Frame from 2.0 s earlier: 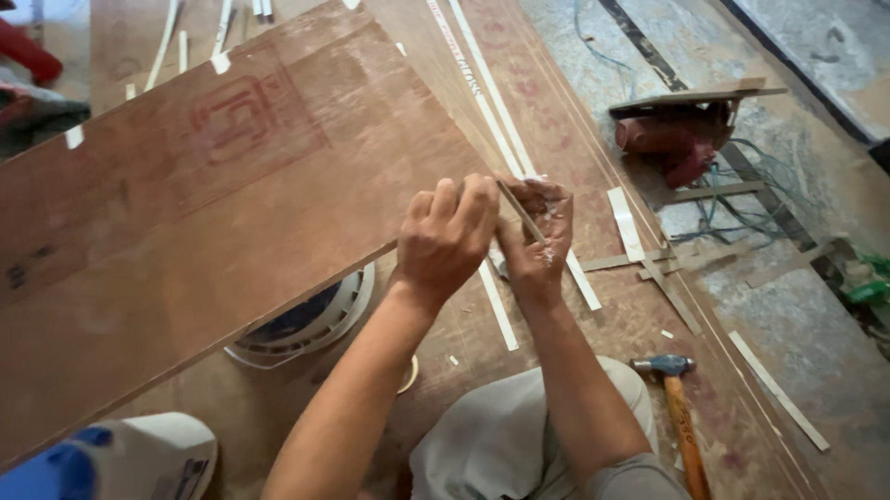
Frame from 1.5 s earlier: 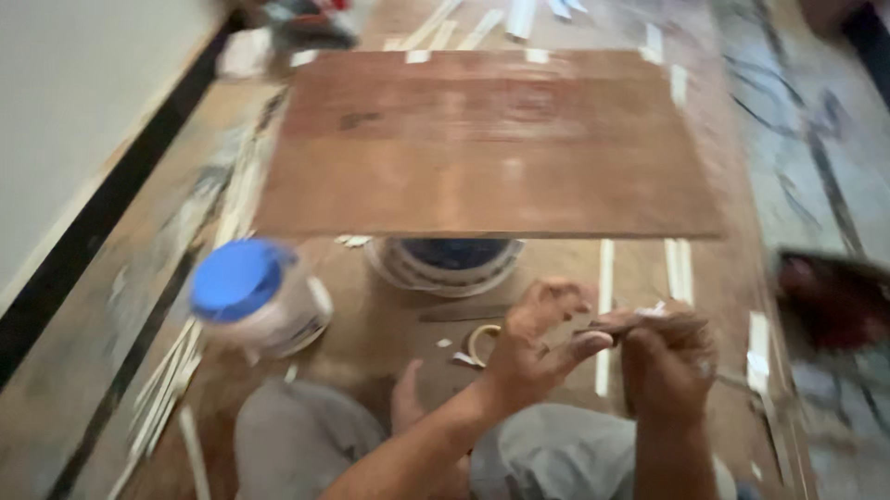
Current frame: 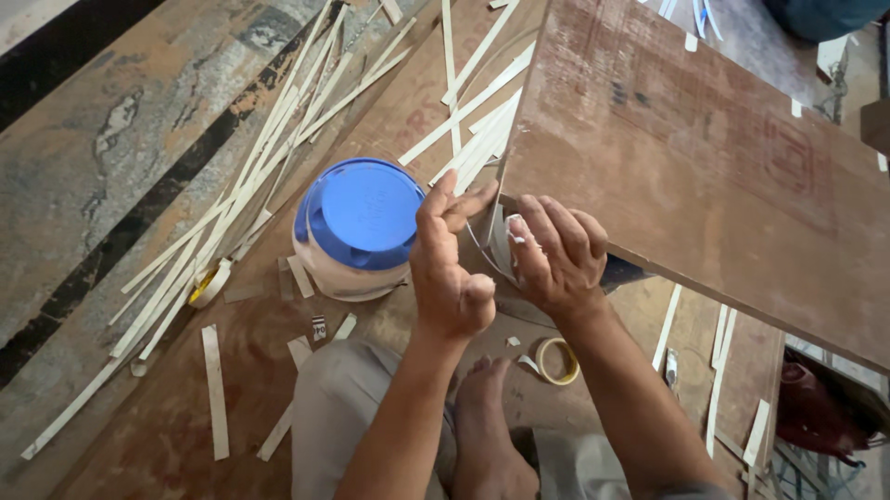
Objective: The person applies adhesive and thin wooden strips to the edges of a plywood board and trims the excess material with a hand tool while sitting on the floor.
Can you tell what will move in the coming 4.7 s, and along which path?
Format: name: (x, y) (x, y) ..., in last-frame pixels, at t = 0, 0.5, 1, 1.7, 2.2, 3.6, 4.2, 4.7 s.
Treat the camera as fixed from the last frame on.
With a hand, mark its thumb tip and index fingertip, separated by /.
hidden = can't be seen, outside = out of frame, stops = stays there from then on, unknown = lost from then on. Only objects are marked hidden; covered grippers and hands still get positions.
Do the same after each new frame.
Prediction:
brown plywood board: (698, 178) (692, 184) (692, 182) (713, 174) (711, 164) (864, 241) (886, 252) outside
short edge banding strip: (492, 222) (485, 224) (486, 224) (519, 216) (525, 209) outside outside outside
left hand: (489, 284)/(446, 171) (480, 302)/(444, 175) (519, 277)/(446, 181) (521, 278)/(453, 173) (510, 282)/(453, 173) (887, 366)/outside (875, 359)/(888, 347) outside
right hand: (519, 222)/(521, 221) (521, 209)/(530, 218) (561, 211)/(574, 209) (556, 230)/(597, 206) (567, 214)/(606, 189) outside (874, 404)/outside (876, 423)/outside

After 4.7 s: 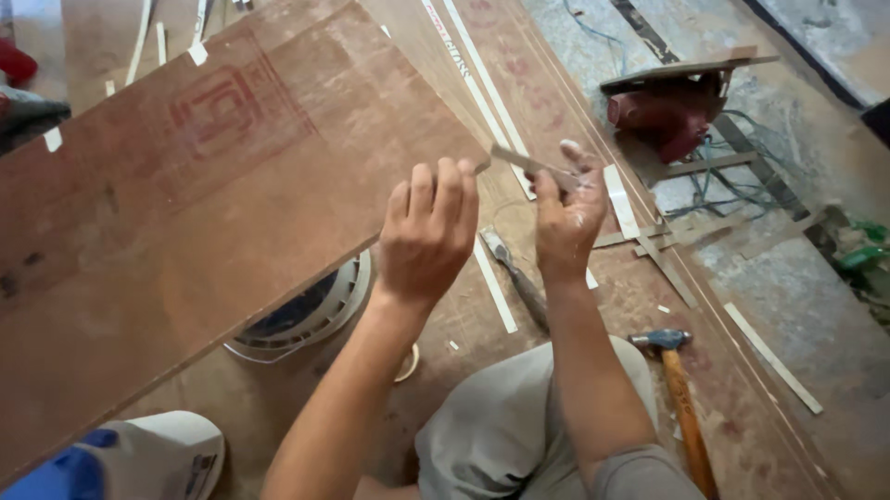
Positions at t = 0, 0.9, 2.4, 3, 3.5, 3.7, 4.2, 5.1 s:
brown plywood board: (195, 215) (178, 321) (199, 230) (207, 217) (201, 219) (199, 217) (206, 228) (206, 218)
masking tape roll: (403, 361) hidden (489, 234) (500, 242) (499, 240) (497, 231) (495, 232) (454, 208)
short edge banding strip: (534, 167) (483, 293) stops
left hand: (458, 192)/(454, 167) (486, 210)/(478, 200) (471, 146)/(468, 139) (470, 142)/(466, 137) (473, 138)/(466, 134) (464, 154)/(448, 84) (454, 212)/(457, 157) (451, 173)/(454, 137)
right hand: (541, 178)/(562, 153) (397, 386)/(392, 364) (503, 223)/(519, 193) (499, 213)/(517, 185) (501, 212)/(517, 187) (502, 213)/(518, 187) (498, 214)/(513, 188) (460, 163)/(460, 136)

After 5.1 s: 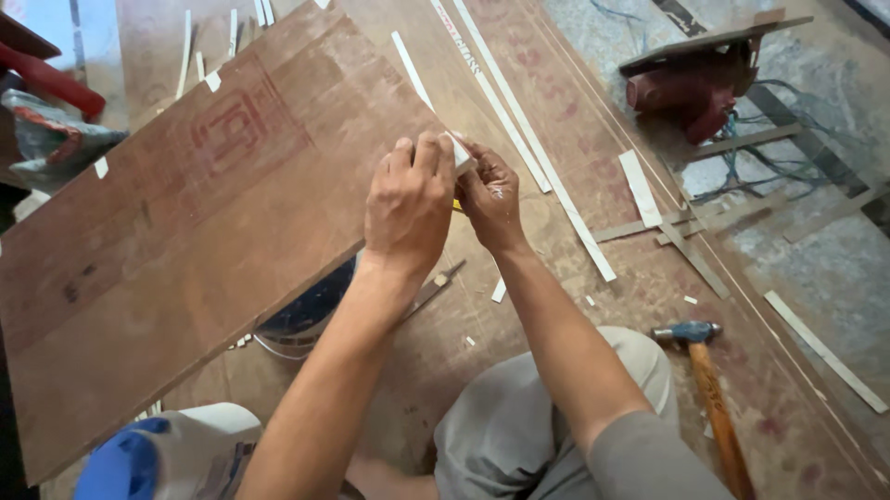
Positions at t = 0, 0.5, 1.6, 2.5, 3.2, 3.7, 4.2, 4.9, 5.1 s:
brown plywood board: (209, 229) (212, 196) (200, 206) (174, 232) (147, 297) outside outside (96, 307) (113, 304)
masking tape roll: (460, 204) hidden hidden hidden (485, 366) (412, 445) (392, 482) (469, 120) (464, 127)
left hand: (438, 173)/(438, 136) (429, 207)/(434, 164) (433, 174)/(425, 159) (430, 180)/(417, 168) (45, 490)/(18, 481) outside outside outside outside
right hand: (458, 160)/(457, 133) (440, 187)/(441, 153) (448, 178)/(442, 152) (438, 211)/(434, 196) (490, 375)/(483, 322) (414, 456)/(409, 397) (395, 488)/(390, 433) (448, 108)/(498, 48) (451, 124)/(494, 65)

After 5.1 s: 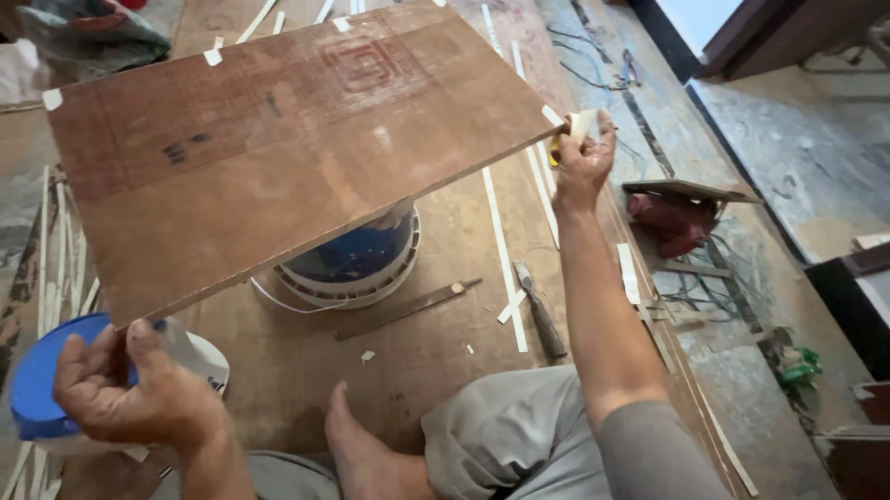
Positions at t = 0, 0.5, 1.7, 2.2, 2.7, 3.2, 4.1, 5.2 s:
brown plywood board: (299, 146) (318, 144) (289, 140) (282, 143) (295, 138) (287, 133) (316, 130) (413, 167)
masking tape roll: (566, 143) (559, 173) (557, 166) (550, 163) (567, 169) (569, 153) (591, 156) (487, 322)
short edge banding strip: (512, 307) (512, 307) (512, 307) (512, 307) (512, 307) (512, 307) (512, 307) (506, 326)
left hand: (143, 333)/(79, 341) (133, 323)/(64, 351) (125, 343)/(24, 370) (141, 338)/(22, 377) (147, 320)/(58, 332) (144, 302)/(61, 327) (119, 295)/(84, 306) (504, 188)/(495, 163)
right hand: (562, 136)/(603, 111) (533, 153)/(565, 124) (552, 155)/(580, 124) (551, 155)/(577, 125) (575, 142)/(612, 124) (569, 148)/(602, 121) (559, 152)/(603, 133) (515, 305)/(533, 300)

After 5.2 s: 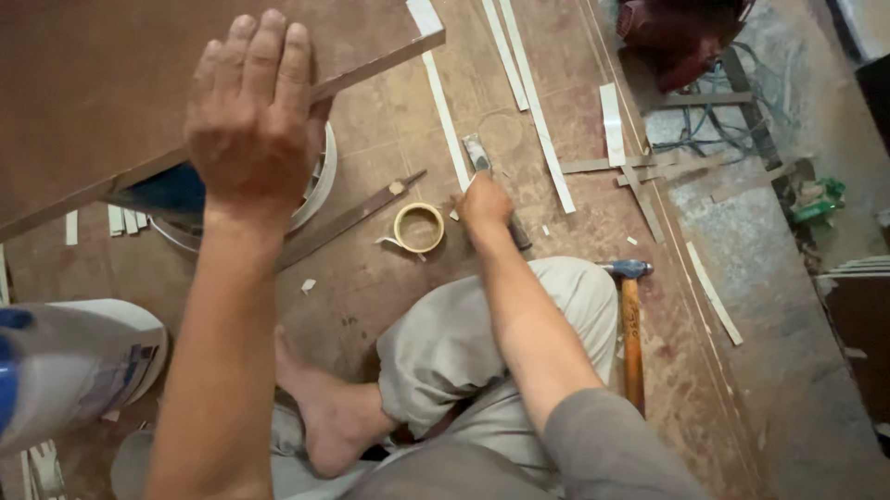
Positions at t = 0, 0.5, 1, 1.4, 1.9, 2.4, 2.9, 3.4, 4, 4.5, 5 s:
brown plywood board: (125, 76) (69, 21) outside outside outside outside outside outside outside outside outside
short edge banding strip: (458, 214) (474, 181) (463, 72) (467, 100) (476, 96) (475, 98) (473, 95) (472, 90) (466, 78) (464, 81) (461, 91)
left hand: (320, 72)/(292, 28) (346, 89)/(311, 26) (393, 53)/(379, 9) (389, 44)/(383, 1) (374, 38)/outside (379, 40)/outside (376, 38)/outside (376, 30)/outside (396, 30)/outside (390, 4)/outside (378, 44)/(377, 20)
right hand: (458, 193)/(480, 181) (463, 185)/(465, 181) (458, 49)/(469, 47) (452, 74)/(465, 47) (449, 72)/(482, 28) (438, 68)/(478, 19) (429, 78)/(474, 23) (429, 51)/(472, 0) (439, 52)/(474, 4) (438, 56)/(474, 8) (436, 70)/(449, 39)

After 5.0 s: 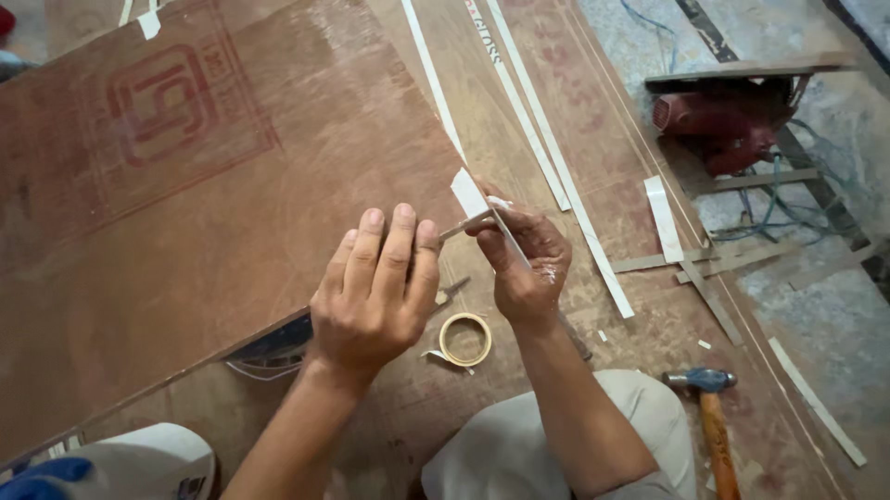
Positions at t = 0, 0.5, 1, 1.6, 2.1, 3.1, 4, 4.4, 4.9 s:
brown plywood board: (181, 208) (193, 204) (68, 285) outside outside outside outside outside outside
short edge banding strip: (509, 236) (517, 238) (529, 190) (486, 317) (460, 394) outside outside outside outside
left hand: (428, 244)/(427, 222) (436, 241)/(433, 218) (388, 281)/(356, 242) outside outside outside outside outside outside
right hand: (485, 237)/(496, 205) (480, 244)/(500, 202) (546, 189)/(527, 178) (522, 298)/(521, 294) (468, 400)/(470, 384) outside outside outside outside

